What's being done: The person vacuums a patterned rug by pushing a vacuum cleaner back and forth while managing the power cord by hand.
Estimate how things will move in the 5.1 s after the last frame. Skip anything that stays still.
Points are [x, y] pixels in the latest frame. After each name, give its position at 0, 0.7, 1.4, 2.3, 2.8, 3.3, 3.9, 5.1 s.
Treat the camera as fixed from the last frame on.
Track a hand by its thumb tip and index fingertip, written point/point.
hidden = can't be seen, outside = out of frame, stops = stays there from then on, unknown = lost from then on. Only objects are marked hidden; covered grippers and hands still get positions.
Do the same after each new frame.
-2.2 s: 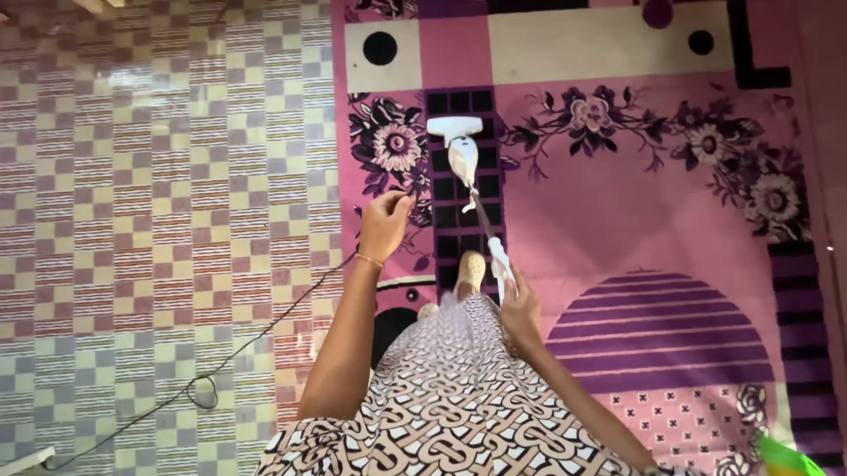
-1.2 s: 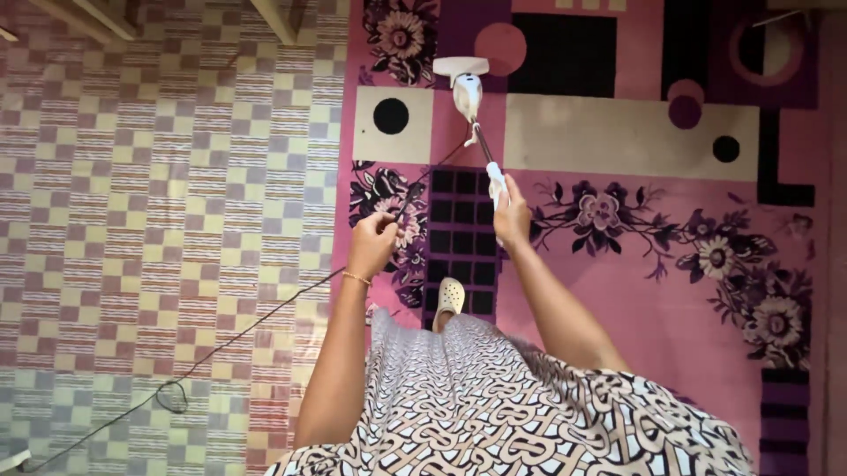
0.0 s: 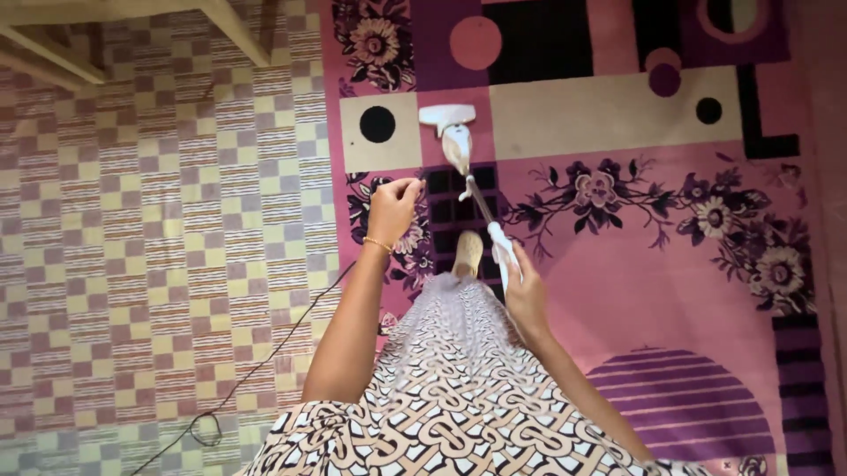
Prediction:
white stick vacuum cleaner: [458, 151] outside outside outside outside outside [449, 4] outside
black power cord: [304, 313] [319, 167] [327, 117] [311, 102] [316, 51] [314, 99] [301, 145] [321, 100]
left hand: [417, 183]/[417, 184] [415, 67]/[418, 70] [426, 23]/[428, 26] [420, 23]/[422, 27] outside [423, 14]/[426, 20] [436, 49]/[437, 53] [436, 27]/[437, 31]
right hand: [513, 262]/[516, 245] [497, 48]/[500, 36] outside [480, 20]/[485, 7] outside [481, 39]/[487, 25] [501, 132]/[507, 121] outside

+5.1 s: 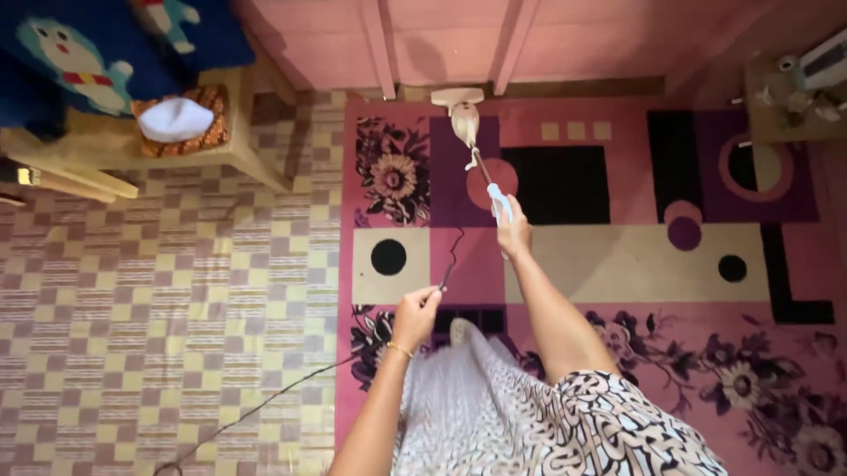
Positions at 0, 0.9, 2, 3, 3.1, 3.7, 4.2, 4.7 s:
white stick vacuum cleaner: [466, 128] [466, 282] [516, 140] [521, 305] [521, 341] [514, 327] [527, 205] [531, 162]
black power cord: [312, 374] [284, 462] [365, 407] outside outside outside [360, 470] [376, 447]
left hand: [439, 291]/[441, 286] [444, 362]/[444, 356] [490, 324]/[488, 318] [493, 449]/[493, 440] [495, 467]/[494, 455] [495, 467]/[496, 457] [499, 391]/[497, 384] [502, 379]/[496, 365]
right hand: [506, 206]/[510, 191] [485, 438]/[497, 413] [549, 226]/[554, 211] [571, 421]/[577, 399] [573, 469]/[578, 444] [524, 468]/[534, 443] [558, 309]/[565, 289] [559, 241]/[565, 225]

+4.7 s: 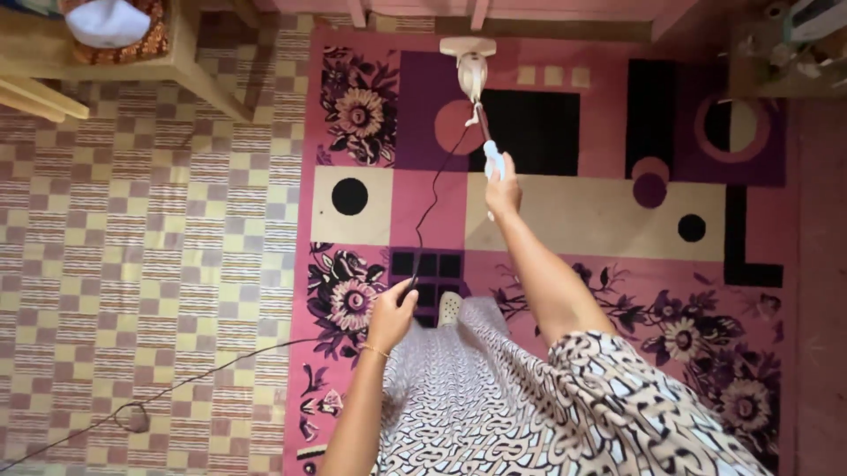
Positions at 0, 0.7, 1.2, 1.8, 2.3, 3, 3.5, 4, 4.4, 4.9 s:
white stick vacuum cleaner: [472, 79] [474, 201] [452, 323] [470, 177] [478, 99] [466, 279] [452, 405] [463, 307] [471, 314] [457, 451]
black power cord: [281, 346] [259, 431] outside [267, 410] [287, 363] outside outside outside outside outside
left hand: [415, 293]/[413, 281] [412, 355]/[416, 341] [411, 412]/[413, 401] [417, 341]/[418, 333] [428, 293]/[432, 286] [420, 404]/[422, 403] outside outside outside outside
right hand: [497, 166]/[506, 152] [518, 311]/[528, 293] [481, 466]/[493, 440] [506, 293]/[516, 274] [515, 191]/[523, 176] [499, 391]/[512, 370] outside [502, 406]/[505, 385] [516, 411]/[521, 389] outside

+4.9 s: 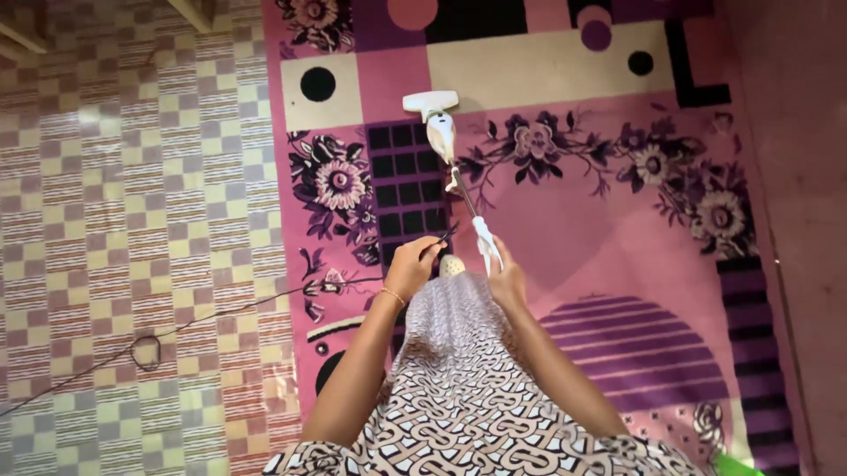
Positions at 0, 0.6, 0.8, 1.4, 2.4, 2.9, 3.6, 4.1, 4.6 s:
white stick vacuum cleaner: [442, 139] [443, 214] [440, 183] [438, 88] [455, 321] [454, 324] [462, 275] [473, 386] outside
black power cord: [270, 297] [256, 349] [258, 334] [275, 306] [260, 471] [259, 465] outside outside outside
left hand: [438, 246]/[441, 245] [427, 307]/[432, 305] [427, 299]/[431, 298] [428, 269]/[429, 259] [435, 421]/[436, 415] [427, 446]/[432, 437] outside outside outside
right hand: [494, 253]/[498, 236] [497, 359]/[501, 338] [490, 311]/[494, 292] [488, 170]/[490, 155] [521, 459]/[523, 432] [508, 461]/[511, 435] [521, 354]/[523, 334] outside outside

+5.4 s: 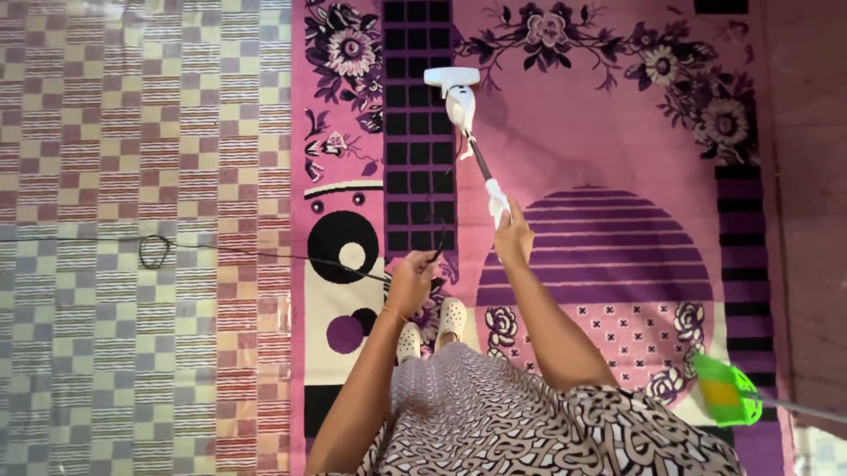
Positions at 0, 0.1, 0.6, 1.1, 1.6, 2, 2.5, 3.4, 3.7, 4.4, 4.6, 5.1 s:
white stick vacuum cleaner: [461, 111] [464, 101] [469, 119] [461, 239] [459, 318] [463, 287] [465, 191] [457, 365] [455, 440] [460, 338] [462, 307] [472, 320]
black power cord: [270, 254] [274, 250] [284, 271] [264, 360] [259, 389] [275, 371] [286, 360] outside outside outside outside outside
left hand: [433, 263]/[435, 254] [437, 258]/[438, 253] [443, 273]/[443, 267] [434, 361]/[434, 352] [435, 394]/[435, 379] [444, 377]/[445, 362] [445, 369]/[442, 365] outside outside outside outside outside
right hand: [505, 212]/[511, 197] [508, 194]/[513, 179] [517, 217]/[521, 201] [504, 357]/[509, 336] [510, 463]/[515, 436] [516, 449]/[517, 426] [510, 304]/[508, 288] outside/[503, 463] outside [498, 457]/[504, 435] [510, 408]/[515, 387] [521, 416]/[525, 394]

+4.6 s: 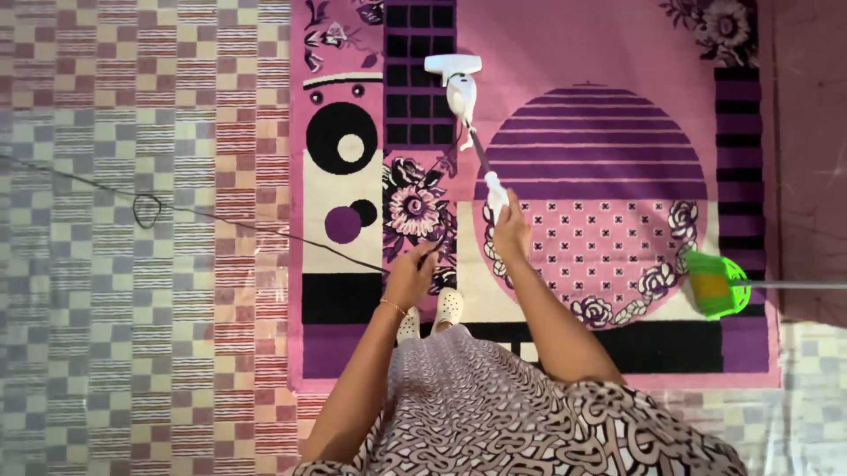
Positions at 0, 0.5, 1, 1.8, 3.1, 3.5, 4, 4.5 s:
white stick vacuum cleaner: [462, 98] [471, 114] [462, 248] [460, 315] [460, 352] [445, 465] [449, 455] [457, 385]
black power cord: [270, 231] [284, 256] [260, 350] [263, 382] [257, 473] outside outside outside
left hand: [433, 255]/[434, 245] [435, 282]/[434, 271] [429, 382]/[428, 371] [433, 441]/[430, 432] outside outside outside outside
right hand: [506, 206]/[512, 189] [516, 218]/[521, 201] [509, 371]/[516, 350] [497, 473]/[504, 446] [505, 465]/[510, 444] outside outside outside/[513, 457]

